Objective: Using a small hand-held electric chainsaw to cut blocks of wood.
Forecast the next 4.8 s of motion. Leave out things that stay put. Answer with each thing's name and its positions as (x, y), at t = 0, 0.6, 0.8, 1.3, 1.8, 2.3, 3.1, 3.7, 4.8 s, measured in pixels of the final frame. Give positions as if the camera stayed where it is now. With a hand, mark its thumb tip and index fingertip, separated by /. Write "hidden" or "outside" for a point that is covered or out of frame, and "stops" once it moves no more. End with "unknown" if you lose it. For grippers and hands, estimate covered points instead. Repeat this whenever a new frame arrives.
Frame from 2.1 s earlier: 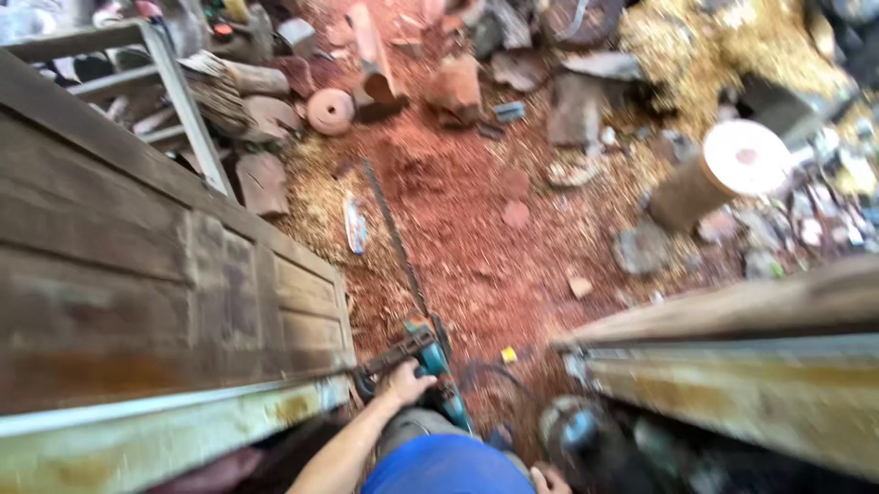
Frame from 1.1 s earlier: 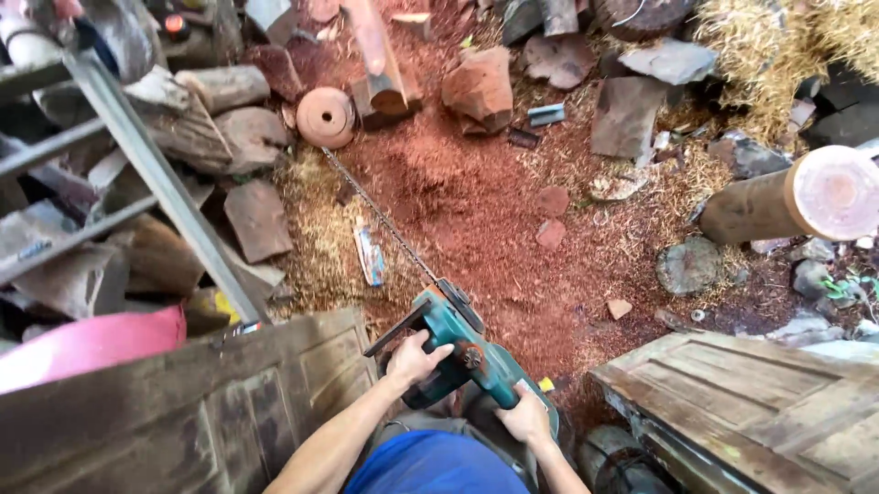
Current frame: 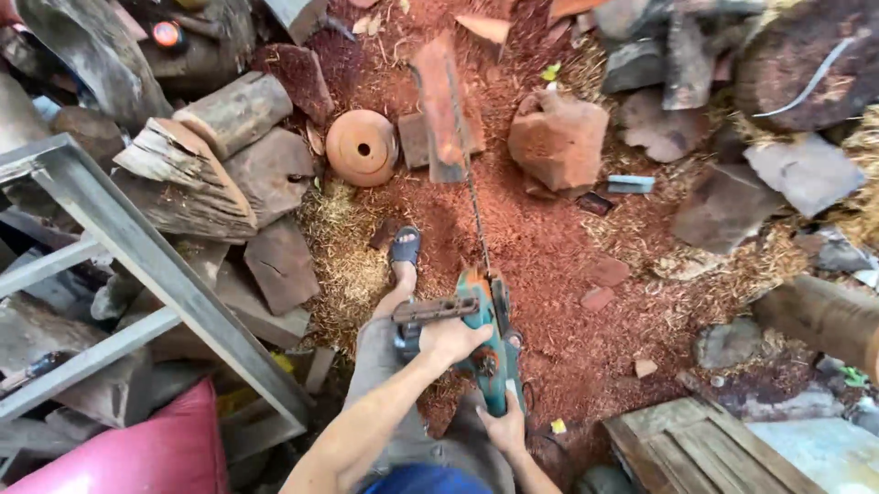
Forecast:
teal electric chainsaw: (478, 305) (440, 245) (439, 246) (441, 243) (443, 245) (442, 242) (441, 238) stops
left hand: (491, 329)/(460, 311) (449, 262)/(429, 269) (449, 259)/(432, 255) (449, 263)/(427, 288) (451, 260)/(431, 286) (450, 255)/(438, 258) (451, 255)/(432, 269) (451, 248)/(431, 248) (451, 247)/(419, 268)
right hand: (479, 406)/(495, 386) (440, 325)/(450, 320) (438, 328)/(448, 322) (439, 326)/(447, 319) (444, 331)/(451, 323) (445, 332)/(452, 327) (441, 324)/(448, 320) stops

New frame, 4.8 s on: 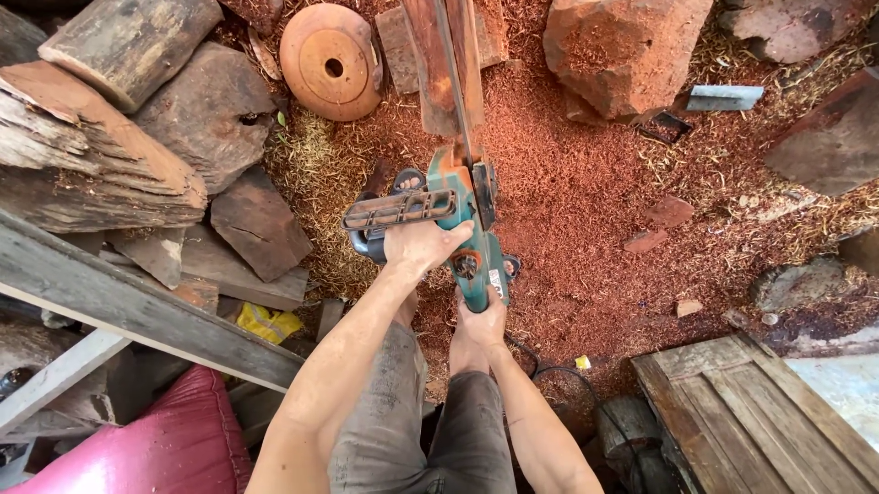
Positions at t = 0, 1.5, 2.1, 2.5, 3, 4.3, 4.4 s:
left hand: (473, 228)/(433, 245) (467, 231)/(441, 206) (474, 226)/(446, 214) (476, 222)/(453, 208) (475, 223)/(449, 224) stops

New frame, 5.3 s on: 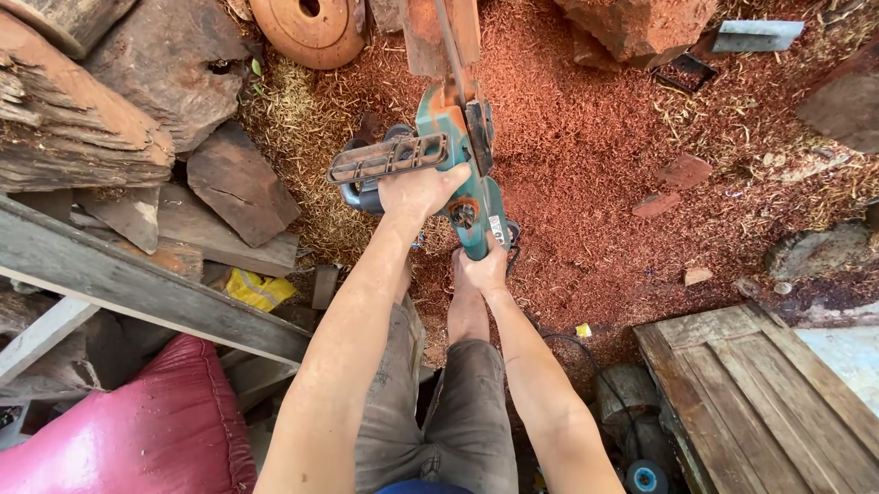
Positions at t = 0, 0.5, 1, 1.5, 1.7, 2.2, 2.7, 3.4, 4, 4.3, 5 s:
left hand: (467, 171)/(441, 164) (467, 169)/(442, 165) (469, 167)/(446, 165) (469, 166)/(447, 155) (471, 164)/(445, 149) (472, 163)/(447, 146) (468, 162)/(442, 152) (468, 161)/(443, 164) stops

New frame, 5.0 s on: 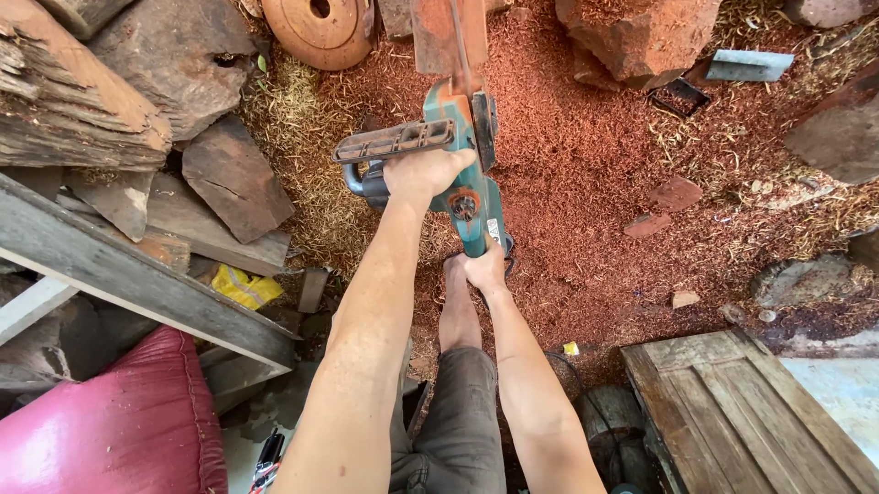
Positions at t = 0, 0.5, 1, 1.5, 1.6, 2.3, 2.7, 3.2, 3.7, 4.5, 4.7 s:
teal electric chainsaw: (460, 121) (456, 127) (454, 127) (454, 125) (455, 124) (453, 127) (449, 127) stops
left hand: (471, 158)/(445, 162) (469, 163)/(444, 154) (466, 162)/(444, 158) (471, 157)/(446, 137) (472, 156)/(445, 133) (473, 156)/(449, 142) (475, 152)/(456, 139) (473, 154)/(447, 137) (475, 155)/(452, 139) (470, 157)/(448, 143) (467, 157)/(439, 137)
right hand: (462, 254)/(467, 238) (460, 253)/(465, 241) (459, 250)/(464, 237) (462, 245)/(465, 227) (462, 242)/(466, 221) (462, 241)/(464, 215) (462, 237)/(464, 215) (461, 236)/(463, 212) (461, 232)/(462, 213) stops

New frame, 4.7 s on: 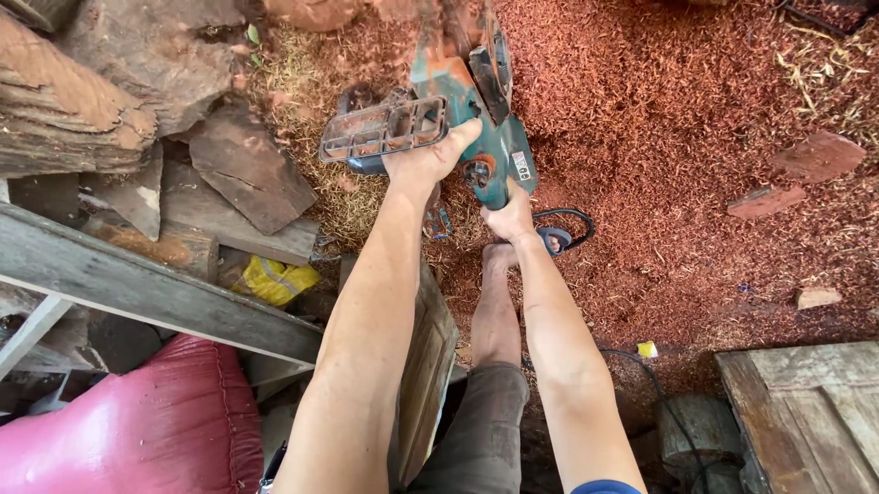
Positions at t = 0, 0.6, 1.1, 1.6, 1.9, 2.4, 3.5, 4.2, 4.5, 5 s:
left hand: (480, 127)/(451, 103) (475, 121)/(452, 98) (476, 117)/(435, 84) (471, 125)/(441, 118) (469, 169)/(424, 126) (432, 153)/(422, 139) stops
right hand: (485, 206)/(487, 183) (481, 202)/(481, 179) (481, 202)/(483, 181) (471, 223)/(484, 202) (473, 232)/(485, 210) (479, 233)/(491, 222) stops

